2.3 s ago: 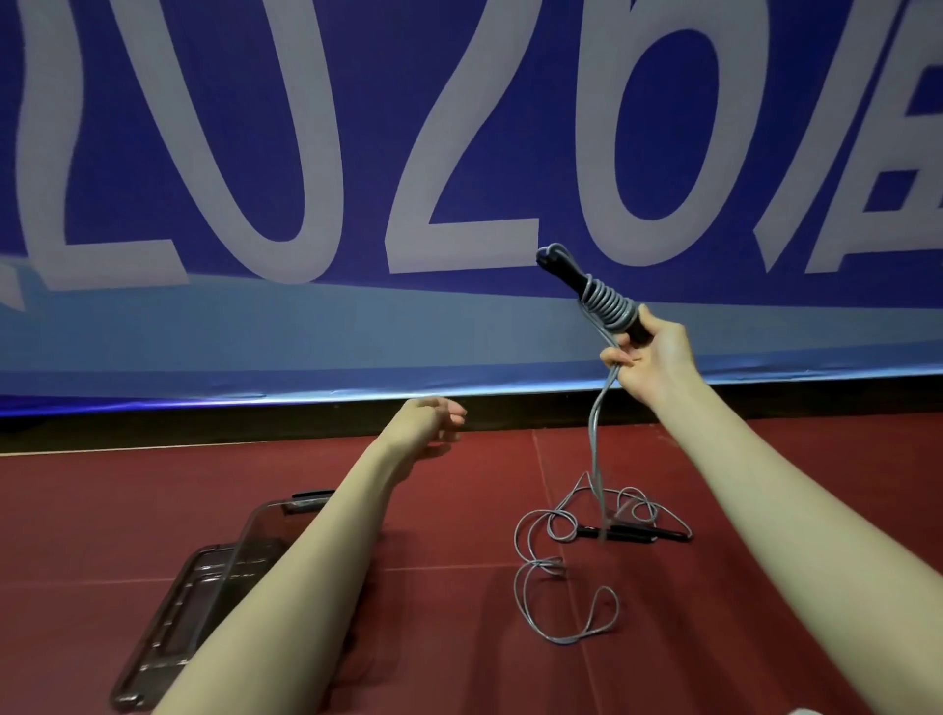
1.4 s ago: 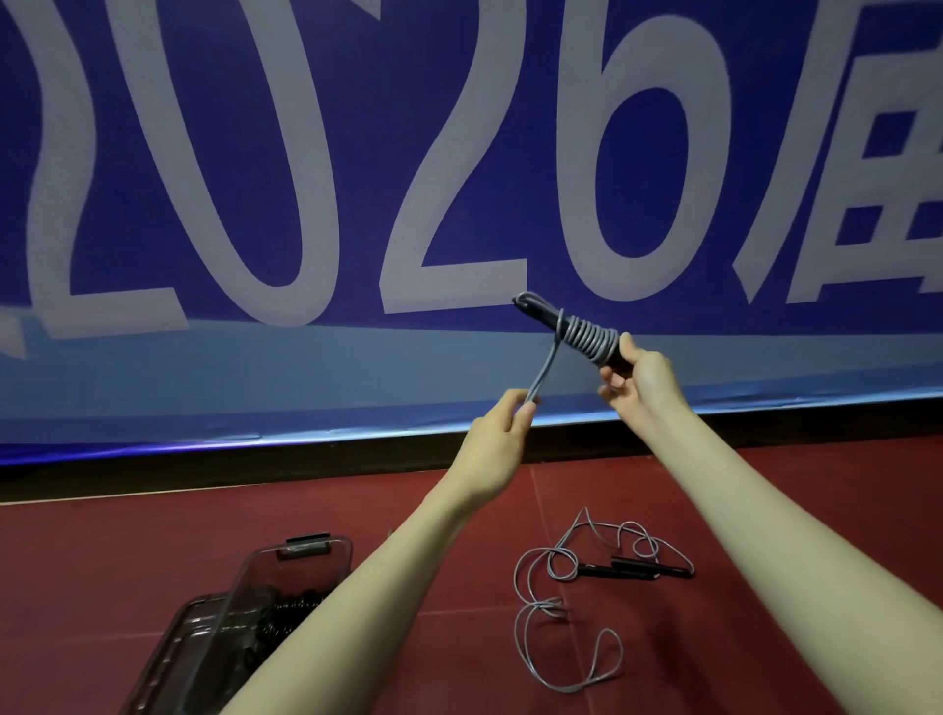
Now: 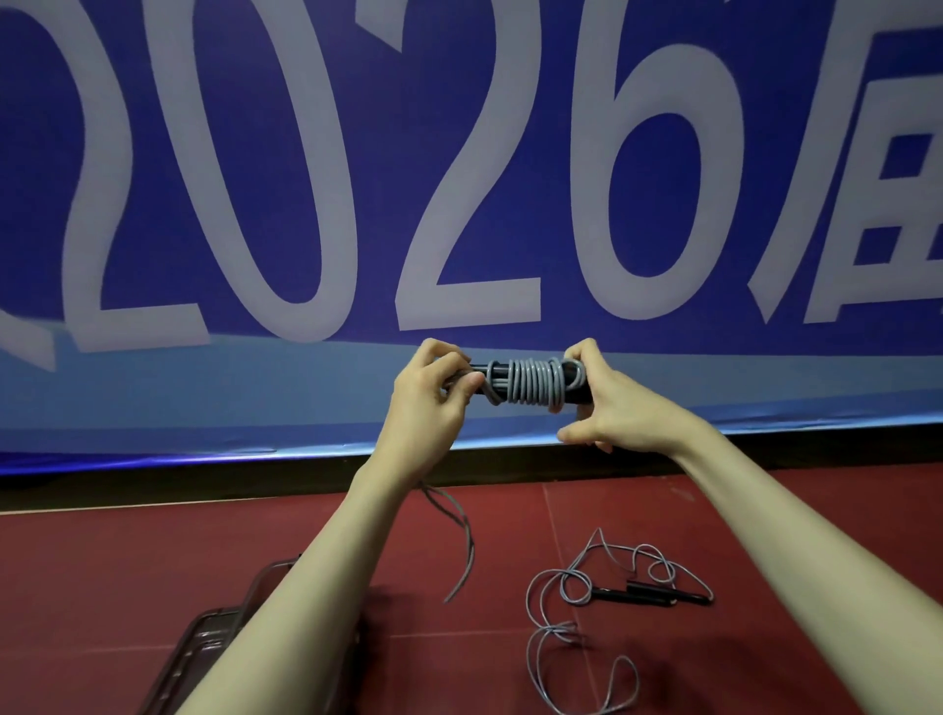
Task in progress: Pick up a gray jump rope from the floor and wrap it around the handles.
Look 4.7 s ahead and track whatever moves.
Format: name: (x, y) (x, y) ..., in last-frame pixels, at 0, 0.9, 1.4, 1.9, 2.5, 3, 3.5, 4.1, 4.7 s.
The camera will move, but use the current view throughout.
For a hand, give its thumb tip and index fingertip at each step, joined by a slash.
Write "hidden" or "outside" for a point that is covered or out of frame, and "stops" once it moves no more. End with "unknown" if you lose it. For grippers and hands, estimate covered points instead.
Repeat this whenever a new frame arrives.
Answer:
gray jump rope with black handles: (528, 382) (556, 374) (565, 346) (549, 394) (553, 395) (537, 448) (513, 454) (542, 390) (537, 399)
left hand: (475, 372)/(477, 384) (480, 388)/(477, 410) (477, 395)/(493, 420) (469, 402)/(457, 420) (507, 407)/(486, 420) (507, 406)/(502, 416) (487, 438)/(481, 440) (513, 378)/(506, 406) (521, 373)/(506, 421)
right hand: (557, 434)/(567, 383) (550, 393)/(548, 351) (568, 354)/(565, 325) (548, 406)/(540, 376) (551, 417)/(554, 384) (550, 473)/(531, 433) (536, 480)/(520, 435) (549, 419)/(561, 383) (534, 425)/(560, 389)

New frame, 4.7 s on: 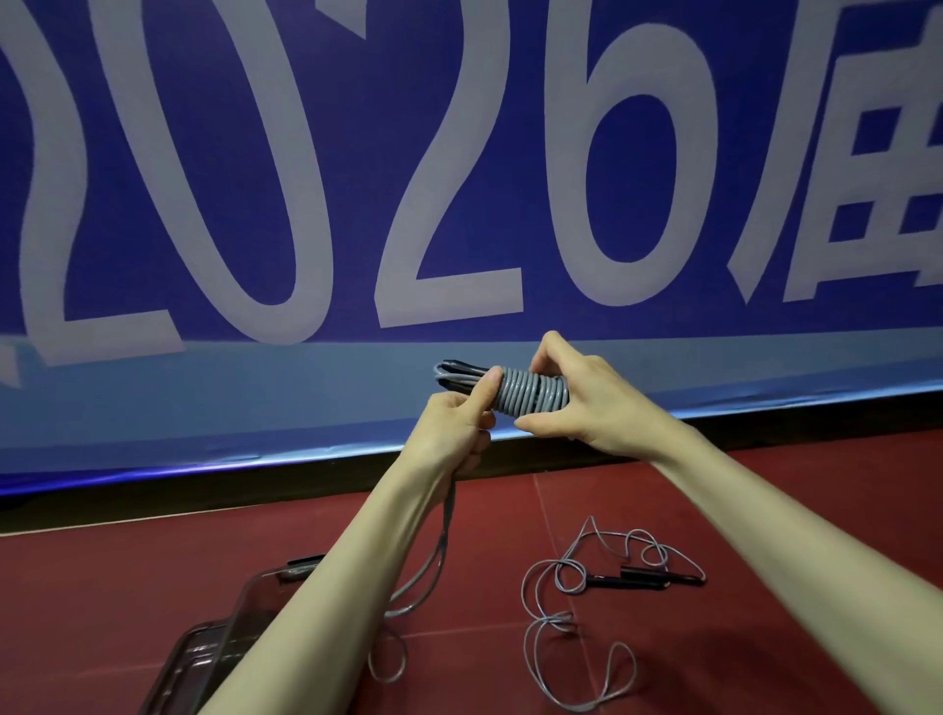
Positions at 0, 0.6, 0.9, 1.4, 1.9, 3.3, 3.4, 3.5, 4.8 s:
gray jump rope with black handles: (519, 392) (525, 375) (523, 376) (532, 383) (498, 369) (505, 370) (505, 371) stops
left hand: (501, 366)/(488, 416) (501, 345)/(490, 398) (497, 351)/(492, 397) (510, 360)/(512, 409) (469, 344)/(476, 395) (490, 348)/(470, 397) (489, 352)/(462, 400) (486, 356)/(456, 401) (477, 365)/(475, 376)
right hand: (517, 419)/(542, 380) (549, 324)/(532, 352) (529, 353)/(531, 356) (545, 360)/(549, 365) (486, 397)/(496, 323) (492, 398)/(495, 342) (487, 404)/(492, 346) (484, 403)/(489, 351) (488, 398)/(485, 342)

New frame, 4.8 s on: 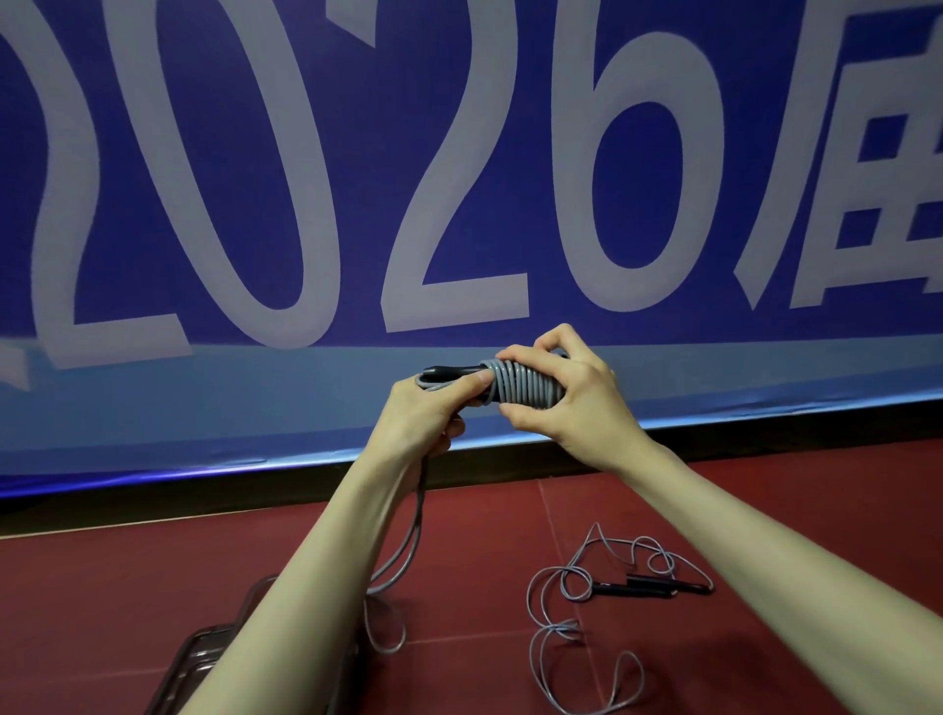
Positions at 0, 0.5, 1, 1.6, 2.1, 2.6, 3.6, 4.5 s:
gray jump rope with black handles: (513, 383) (516, 389) (506, 386) (510, 366) (523, 387) (536, 385) (535, 421) (514, 377)
left hand: (487, 370)/(484, 381) (491, 381)/(491, 388) (482, 371)/(485, 403) (480, 369)/(486, 380) (491, 382)/(489, 401) (499, 415)/(487, 427) (488, 401)/(494, 408) (475, 383)/(481, 380)
right hand: (498, 403)/(495, 347) (498, 410)/(497, 362) (506, 410)/(503, 338) (500, 391)/(503, 307) (512, 401)/(499, 354) (534, 403)/(526, 354) (551, 456)/(509, 422) (510, 403)/(515, 371)

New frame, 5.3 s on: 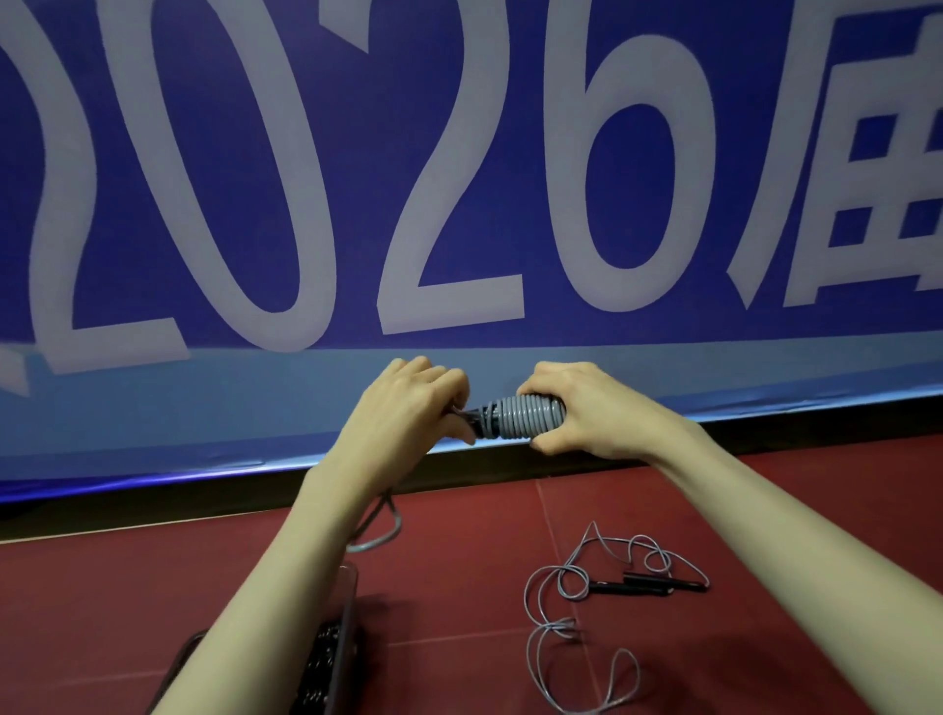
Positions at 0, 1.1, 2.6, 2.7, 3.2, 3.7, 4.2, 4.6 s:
gray jump rope with black handles: (516, 417) (519, 378) (508, 380) (508, 375) (526, 375) (537, 431) (514, 389) (516, 378)
left hand: (473, 430)/(444, 413) (460, 380)/(476, 378) (470, 384)/(469, 374) (479, 384)/(484, 376) (488, 410)/(489, 429) (483, 400)/(490, 409) (449, 404)/(467, 405) (460, 397)/(480, 405)
right hand: (530, 440)/(519, 410) (523, 406)/(517, 383) (512, 409)/(529, 370) (515, 400)/(531, 362) (531, 403)/(552, 370) (559, 456)/(549, 416) (524, 426)/(533, 385) (516, 405)/(542, 367)

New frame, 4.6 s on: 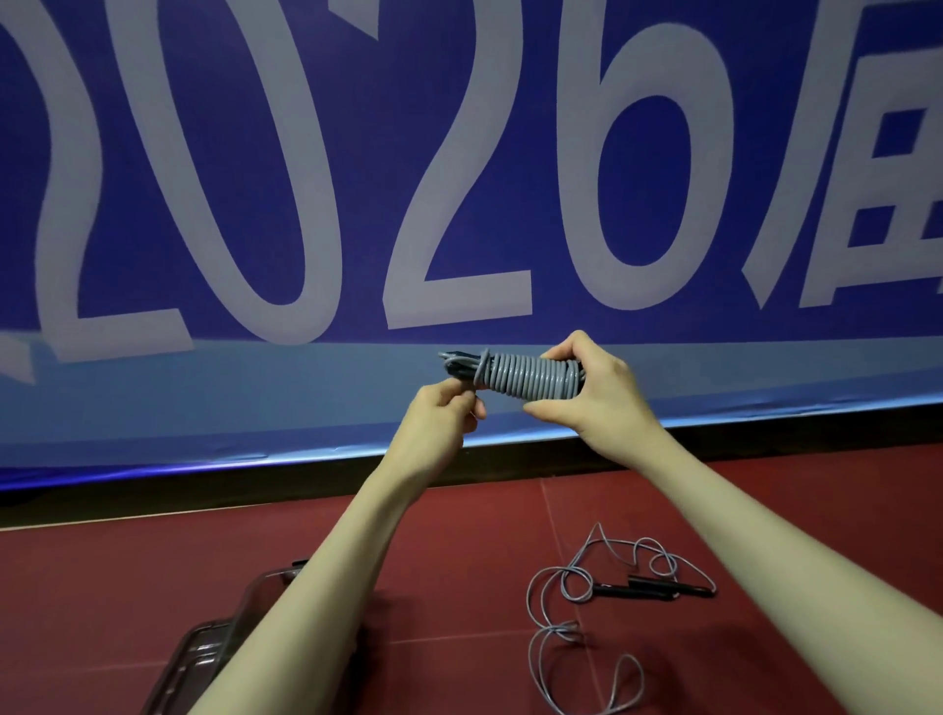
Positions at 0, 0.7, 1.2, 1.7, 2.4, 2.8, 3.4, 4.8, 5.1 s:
gray jump rope with black handles: (525, 376) (512, 413) (499, 406) (519, 405) (511, 397) (500, 393) (496, 409) stops
left hand: (467, 395)/(487, 403) (464, 385)/(475, 408) (458, 369)/(447, 421) (466, 383)/(473, 377) (455, 383)/(461, 369) (435, 350)/(445, 354) (448, 376)/(430, 364) (450, 380)/(455, 370) (444, 379)/(429, 365)
right hand: (525, 404)/(552, 366) (512, 448)/(497, 372) (501, 437)/(483, 362) (517, 435)/(506, 372) (500, 431)/(491, 355) (482, 424)/(481, 346) (480, 444)/(468, 368) (501, 431)/(473, 356) (496, 434)/(470, 360)

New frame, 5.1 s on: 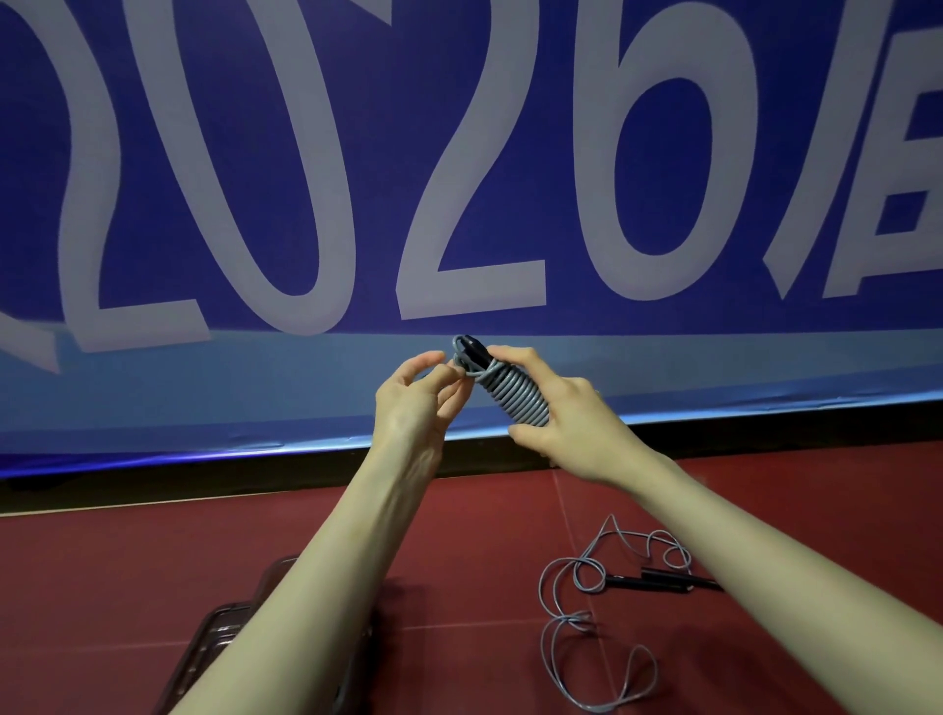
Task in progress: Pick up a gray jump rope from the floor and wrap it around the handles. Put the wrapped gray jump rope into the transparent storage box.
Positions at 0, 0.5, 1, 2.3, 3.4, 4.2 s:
gray jump rope with black handles: (514, 392) (522, 400) (504, 400) (340, 571) (313, 688) hidden
left hand: (460, 368)/(445, 354) (468, 373)/(468, 356) (428, 356)/(426, 360) (303, 592)/(307, 536) (278, 694)/(294, 661) (421, 553)/(431, 558)
right hand: (512, 424)/(487, 349) (523, 430)/(490, 356) (503, 432)/(475, 356) (343, 596)/(358, 559) (328, 664)/(325, 640) (541, 561)/(527, 557)

